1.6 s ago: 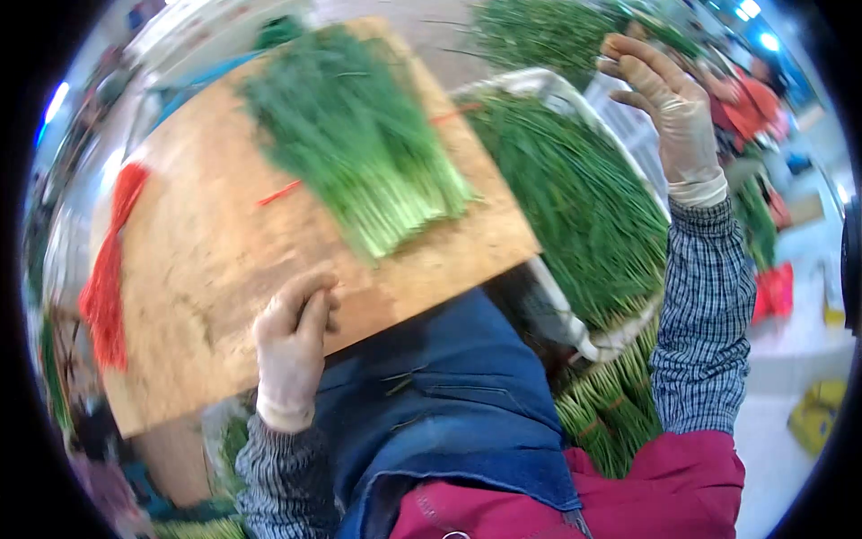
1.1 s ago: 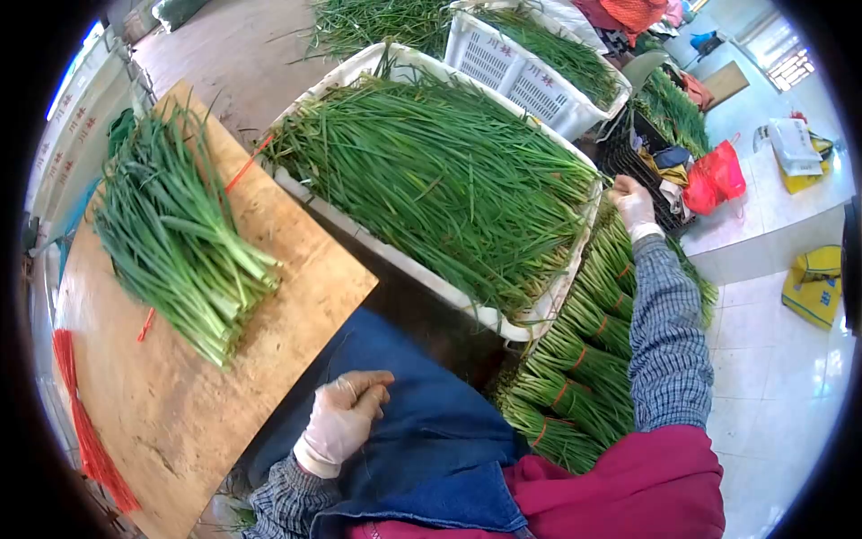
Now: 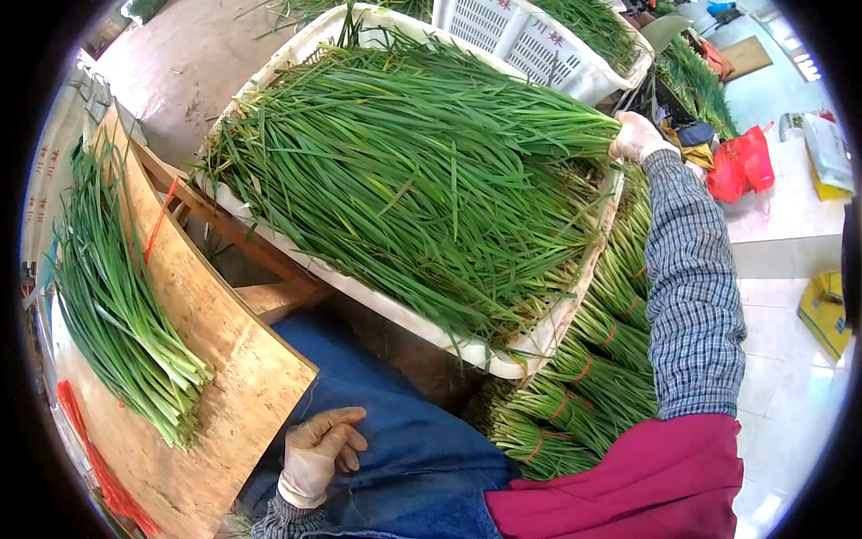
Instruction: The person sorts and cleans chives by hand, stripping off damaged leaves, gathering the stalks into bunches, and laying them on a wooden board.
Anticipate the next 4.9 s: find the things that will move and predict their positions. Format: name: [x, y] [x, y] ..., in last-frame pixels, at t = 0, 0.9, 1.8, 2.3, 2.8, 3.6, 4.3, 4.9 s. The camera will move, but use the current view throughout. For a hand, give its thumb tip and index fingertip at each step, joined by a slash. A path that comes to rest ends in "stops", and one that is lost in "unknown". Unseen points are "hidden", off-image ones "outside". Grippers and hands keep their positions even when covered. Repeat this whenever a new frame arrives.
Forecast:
bunch of green chives: [541, 121] [515, 127] [521, 118] [518, 120] [527, 99] [743, 138] hidden [188, 530]
left hand: [345, 428]/[358, 416] [345, 430]/[357, 416] [341, 432]/[355, 419] [341, 430]/[356, 418] [340, 431]/[355, 417] [343, 459]/[358, 445] unknown
right hand: [612, 155]/[615, 137] [574, 166]/[590, 143] [596, 124]/[580, 119] [581, 168]/[582, 132] [614, 137]/[610, 108] unknown

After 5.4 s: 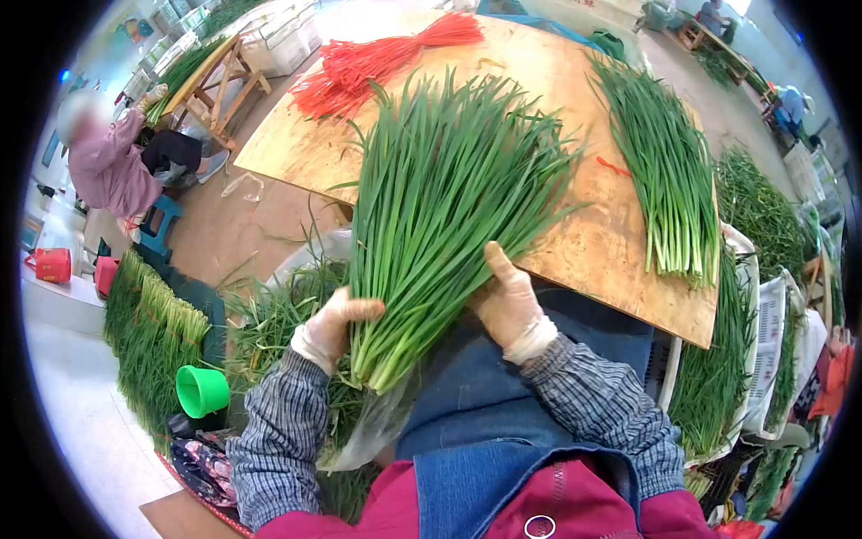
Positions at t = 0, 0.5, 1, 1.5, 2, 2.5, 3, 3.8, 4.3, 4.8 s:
bunch of green chives: [438, 209] [413, 149] outside outside outside outside [412, 23] [415, 40] [433, 32] [438, 42]
clear plastic bag of chive scraps: [290, 330] [290, 330] [290, 330] [290, 330] [290, 330] [290, 330] [290, 330] [344, 332] [353, 329] [335, 308]
left hand: [379, 299]/[397, 285] [411, 212]/[410, 181] outside outside outside [245, 203]/[253, 193] [382, 337]/[372, 308] [434, 310]/[432, 309] [276, 279]/[263, 264] [243, 224]/[243, 223]
right hand: [494, 244]/[473, 239] [412, 185]/[410, 174] outside outside outside outside outside outside outside outside

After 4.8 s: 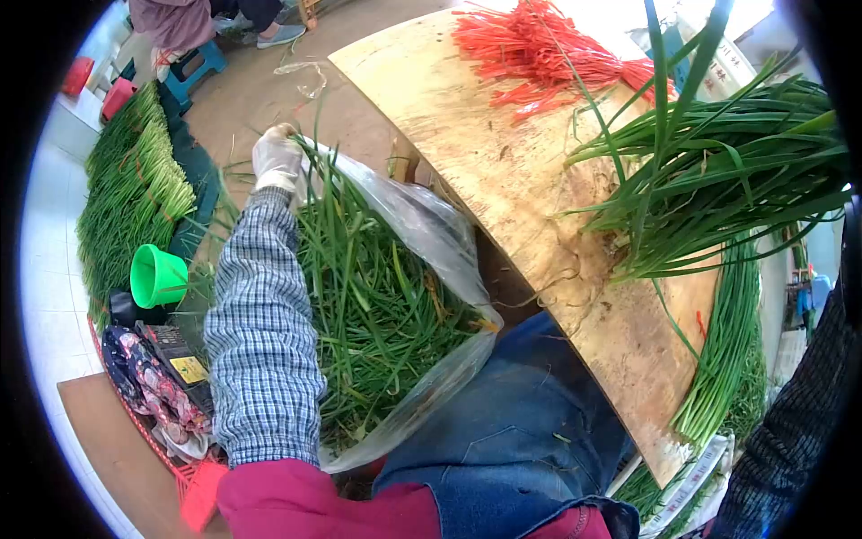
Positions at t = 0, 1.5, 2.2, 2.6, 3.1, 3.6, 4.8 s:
bunch of green chives: [727, 168] [793, 243] [803, 253] [806, 253] [800, 261] [796, 254] [693, 210]
clear plastic bag of chive scraps: [370, 310] [408, 363] stops
left hand: [293, 136]/[293, 135] [637, 294]/[673, 262] [524, 286]/[551, 237] [589, 239]/[596, 194] [367, 352]/[369, 344] [631, 248]/[627, 226] [589, 361]/[623, 341]

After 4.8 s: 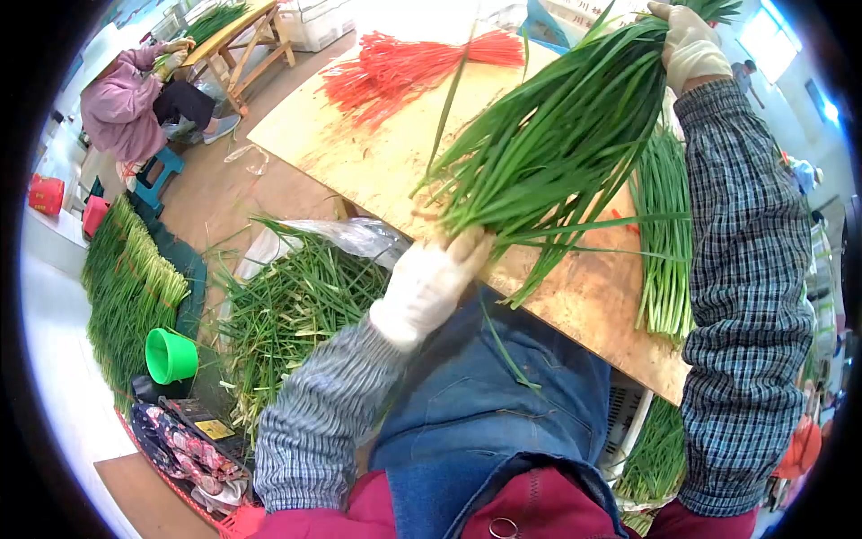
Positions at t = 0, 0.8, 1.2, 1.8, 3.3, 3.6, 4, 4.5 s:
bunch of green chives: [566, 128] hidden hidden hidden [569, 147] [563, 156] [563, 153] [574, 152]
left hand: [456, 265]/[479, 239] [529, 237]/[523, 224] [517, 244]/[519, 231] [323, 359]/[322, 346] [463, 303]/[465, 293] [285, 375]/[278, 368] [519, 305]/[529, 277] [400, 297]/[403, 284]

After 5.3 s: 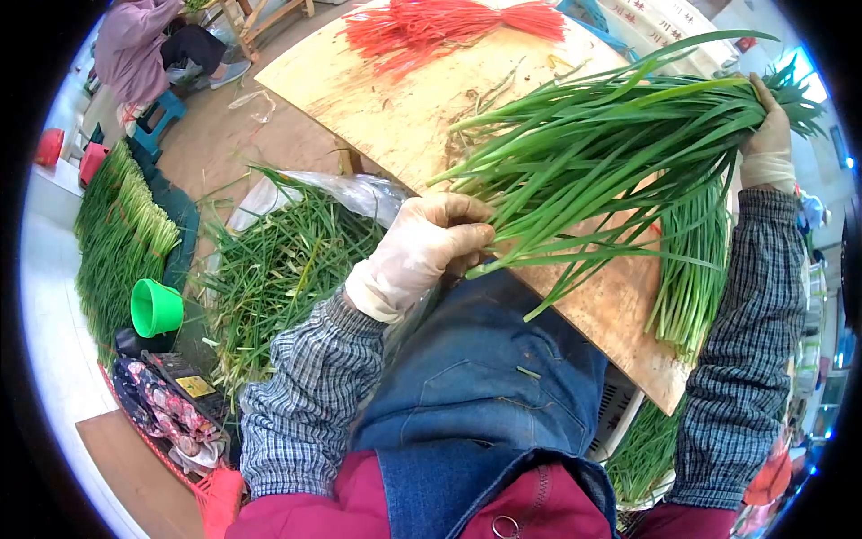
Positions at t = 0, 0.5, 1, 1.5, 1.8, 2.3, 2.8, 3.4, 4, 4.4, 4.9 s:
bunch of green chives: [620, 155] [619, 161] [620, 168] [617, 167] [610, 173] [608, 166] [609, 143] [545, 174] [606, 261] [604, 264] [612, 268]
left hand: [490, 229]/[493, 220] [325, 287]/[323, 275] [489, 290]/[489, 274] [484, 234]/[475, 214] [418, 232]/[417, 228] [491, 272]/[487, 261] [488, 316]/[484, 305] [382, 314]/[381, 307] [465, 332]/[443, 269] [339, 305]/[342, 294] [502, 289]/[506, 254]
right hand: [751, 74]/[738, 69] [748, 98]/[739, 94] [748, 103]/[738, 99] [749, 105]/[736, 101] [743, 101]/[731, 100] [745, 109]/[726, 106] [776, 61]/[755, 52] [778, 87]/[765, 113] [774, 220]/[765, 224] [775, 231]/[767, 236] [776, 233]/[766, 239]

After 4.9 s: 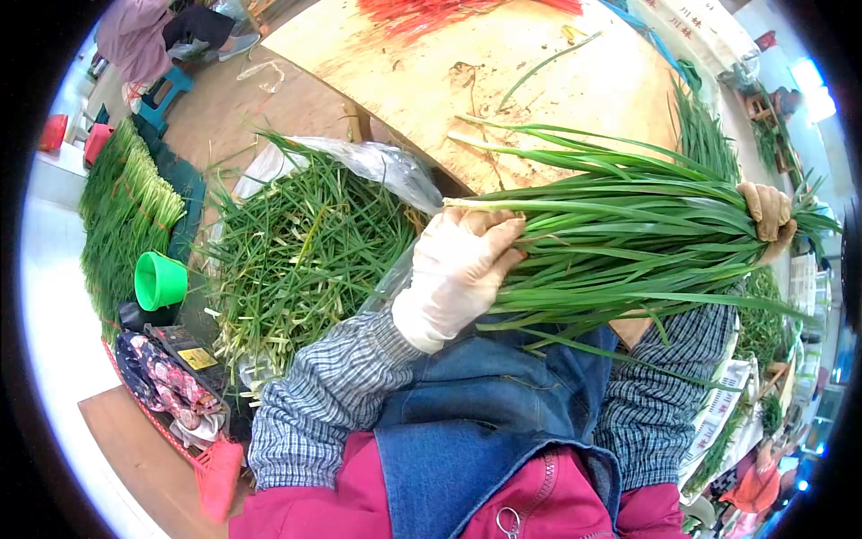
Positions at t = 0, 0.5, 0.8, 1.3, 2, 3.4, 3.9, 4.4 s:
bunch of green chives: [626, 245] [616, 249] [620, 251] [619, 249] [620, 248] [608, 244] stops
single chive stalk: hidden hidden hidden hidden hidden hidden [510, 249] [339, 280]
left hand: [512, 258]/[518, 220] [383, 274]/[394, 275] [273, 290]/[263, 277] [313, 257]/[318, 255] [287, 300]/[289, 295] [442, 302]/[439, 286] [462, 277]/[461, 266] [265, 293]/[266, 288]
right hand: [794, 225]/[784, 230] [784, 217]/[778, 217] [784, 217]/[776, 223] [786, 219]/[777, 222] [786, 216]/[777, 218] [772, 201]/[765, 202] stops

